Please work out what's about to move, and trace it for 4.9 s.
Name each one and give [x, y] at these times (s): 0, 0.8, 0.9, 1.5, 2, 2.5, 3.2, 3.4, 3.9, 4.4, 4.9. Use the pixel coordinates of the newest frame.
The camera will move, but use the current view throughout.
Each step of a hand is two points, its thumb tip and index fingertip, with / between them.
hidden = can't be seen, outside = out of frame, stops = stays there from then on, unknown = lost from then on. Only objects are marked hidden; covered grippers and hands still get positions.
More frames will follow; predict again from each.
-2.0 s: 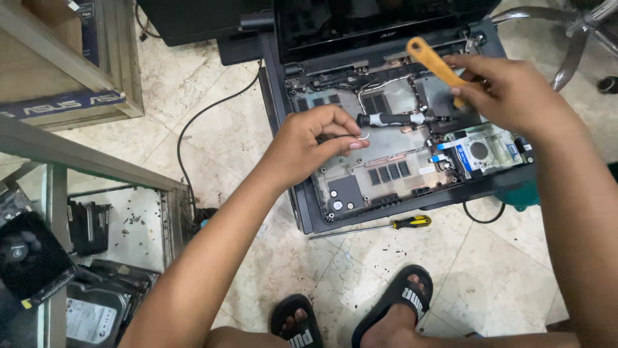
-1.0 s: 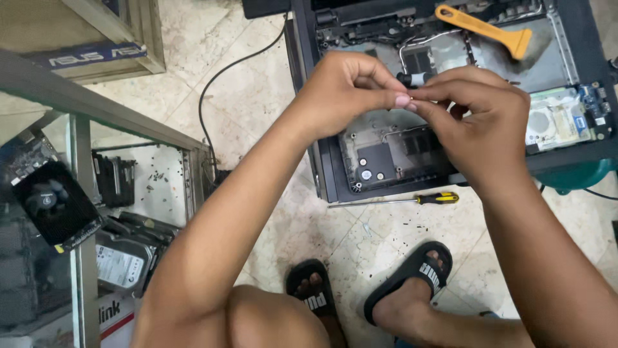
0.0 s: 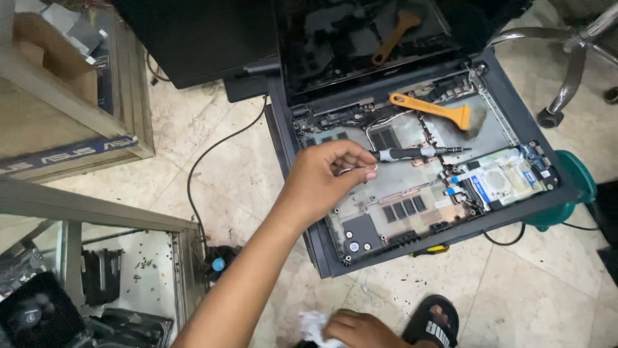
crumpled white tissue: [317, 329] [431, 214] [418, 210] [403, 203] [394, 208] [424, 193] [410, 200] [404, 203] [405, 159] [406, 187] [403, 196]
thin white and black laptop wires: [365, 166] [367, 180] [367, 182] [370, 177] [380, 179] [392, 175] [393, 188] [394, 193] [387, 194] stops
left hand: [377, 174]/[375, 164] [385, 186]/[388, 174] [386, 188]/[387, 175] [388, 186]/[388, 176] [387, 180]/[390, 181] [385, 180]/[393, 177] [381, 192]/[394, 194] [379, 194]/[392, 193] [391, 182]/[399, 172] [388, 177]/[389, 168] [383, 178]/[390, 174]
right hand: outside/[325, 341] [446, 204]/[433, 189] [428, 195]/[409, 183] [407, 186]/[393, 180] [400, 190]/[404, 174] [441, 184]/[426, 165] [401, 194]/[401, 180] [402, 192]/[398, 184] [402, 172]/[401, 171] [410, 178]/[408, 167] [400, 174]/[392, 172]

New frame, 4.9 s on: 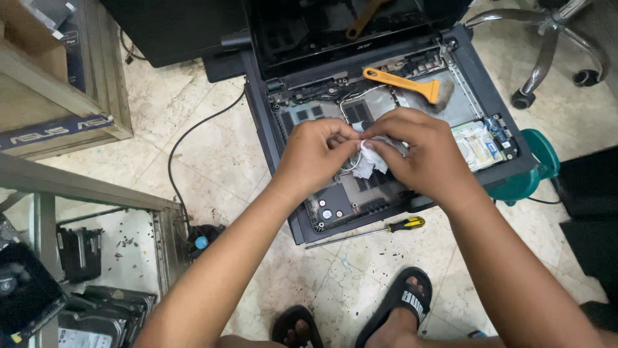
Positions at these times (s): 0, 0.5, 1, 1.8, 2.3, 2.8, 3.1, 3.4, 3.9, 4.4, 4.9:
crumpled white tissue: [372, 159] [371, 160] [363, 157] [365, 159] [372, 159] [368, 158] [366, 156] [366, 152] [368, 150] [364, 159] [364, 148]
left hand: [354, 145]/[361, 141] [351, 134]/[353, 129] [351, 140]/[353, 137] [354, 141]/[358, 135] [356, 141]/[358, 133] [357, 146]/[363, 140] [354, 138]/[356, 131] [351, 138]/[358, 132] [350, 136]/[353, 139] [347, 135]/[351, 132] [348, 132]/[352, 128]
right hand: [369, 139]/[361, 136] [375, 138]/[372, 126] [367, 135]/[361, 134] [373, 140]/[369, 136] [380, 143]/[374, 139] [377, 142]/[375, 138] [377, 137]/[371, 133] [375, 140]/[373, 135] [385, 143]/[379, 136] [371, 139]/[369, 134] [368, 130]/[369, 128]

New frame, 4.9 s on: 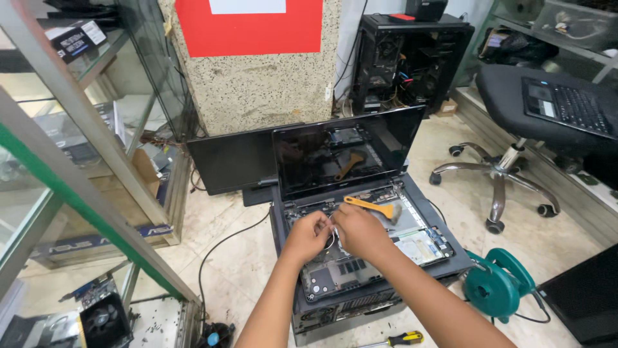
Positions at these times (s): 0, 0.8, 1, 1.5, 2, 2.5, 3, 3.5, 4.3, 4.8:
black and silver precision screwdriver: hidden hidden hidden hidden [339, 229] [359, 227] [371, 215] [371, 175] [372, 209] [319, 222]
thin white and black laptop wires: [332, 238] [332, 239] [332, 237] [333, 238] [324, 241] [318, 237] [326, 220] [328, 217] [341, 227] [350, 233]
left hand: [329, 229]/[331, 227] [331, 231]/[334, 229] [331, 229]/[334, 227] [330, 231]/[333, 228] [325, 227]/[327, 223] [326, 225]/[327, 223] [324, 235]/[327, 230] [323, 229]/[324, 226] [391, 231]/[374, 216] [336, 223]/[336, 216]
right hand: [338, 226]/[339, 225] [342, 230]/[339, 226] [347, 227]/[343, 223] [341, 228]/[338, 224] [350, 239]/[346, 233] [359, 229]/[359, 221] [366, 214]/[363, 210] [374, 187]/[370, 183] [390, 232]/[381, 222] [378, 260]/[367, 219]

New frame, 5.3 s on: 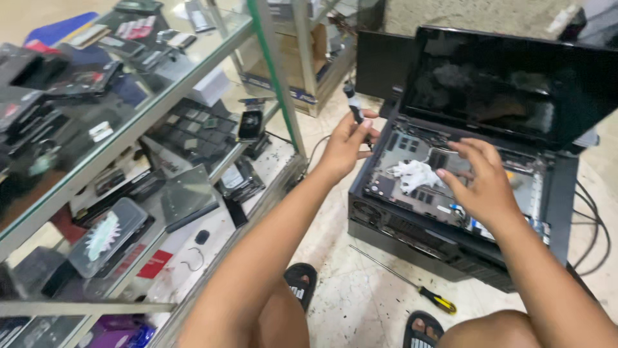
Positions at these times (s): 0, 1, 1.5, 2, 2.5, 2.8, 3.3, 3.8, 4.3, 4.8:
black and silver precision screwdriver: [357, 114] [450, 136] [439, 147] [456, 138] [455, 142] [457, 147] [453, 144] [448, 145] [445, 146] [434, 154]
thin white and black laptop wires: [426, 155] [426, 155] [398, 170] [400, 160] [400, 152] stops
left hand: [368, 122]/[374, 117] [443, 168]/[435, 137] [397, 173]/[398, 168] [395, 162]/[401, 158] [401, 156]/[402, 154] [404, 153]/[404, 155] stops
right hand: [442, 173]/[449, 146] [442, 161]/[451, 133] [429, 176]/[442, 163] [425, 154]/[443, 142] [426, 152]/[442, 141] [423, 146]/[442, 140] [419, 143]/[437, 138] [417, 143]/[434, 138] [415, 145]/[430, 139] [404, 150]/[419, 144]

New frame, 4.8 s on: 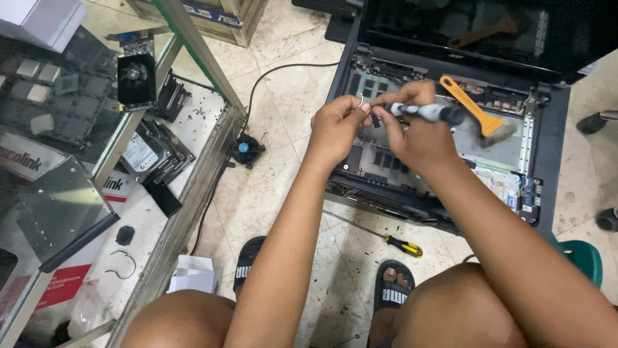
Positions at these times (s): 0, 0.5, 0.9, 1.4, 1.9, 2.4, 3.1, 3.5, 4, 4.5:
black and silver precision screwdriver: [415, 111] [417, 106] [450, 88] [458, 90] [451, 95] [440, 99] [436, 98] [439, 97] [436, 97] [429, 101]
thin white and black laptop wires: [362, 101] [363, 100] [366, 100] [367, 119] [367, 120] [366, 121] [363, 120] stops
left hand: [369, 108]/[374, 115] [369, 108]/[374, 114] [371, 108]/[375, 110] [377, 126]/[379, 111] [378, 126]/[377, 121] [381, 125]/[375, 122] [378, 121]/[376, 119] stops
right hand: [374, 109]/[395, 99] [378, 106]/[401, 96] [401, 90]/[429, 81] [412, 97]/[437, 86] [402, 103]/[429, 89] [394, 107]/[419, 93] [394, 104]/[419, 92] [394, 102]/[418, 91] [394, 103]/[418, 91] [389, 107]/[414, 95]

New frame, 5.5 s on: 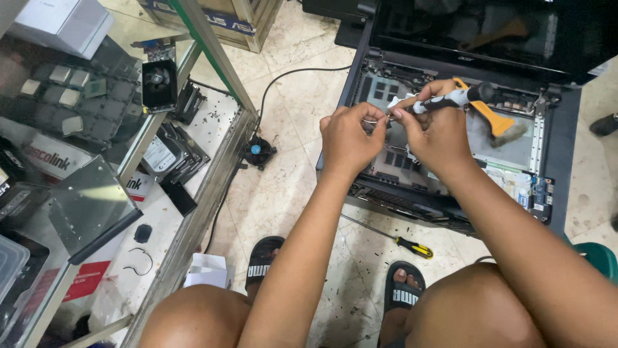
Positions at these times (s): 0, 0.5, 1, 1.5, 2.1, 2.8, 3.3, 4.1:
crumpled white tissue: [396, 103] [396, 103] [396, 103] [396, 103] [396, 103] [439, 124] [444, 154] [422, 180]
black and silver precision screwdriver: [436, 102] [434, 103] [438, 105] [454, 98] [442, 114] [517, 120] [448, 158] [420, 172]
left hand: [385, 124]/[381, 120] [384, 124]/[381, 121] [387, 124]/[383, 122] [384, 119]/[384, 121] [371, 120]/[367, 97] [423, 127]/[421, 111] [388, 141]/[392, 114] [368, 131]/[368, 125]
right hand: [399, 108]/[420, 99] [396, 108]/[419, 98] [399, 112]/[421, 100] [441, 107]/[437, 103] [439, 125]/[436, 114] [452, 135]/[468, 91] [466, 164]/[442, 142] [436, 181]/[424, 168]

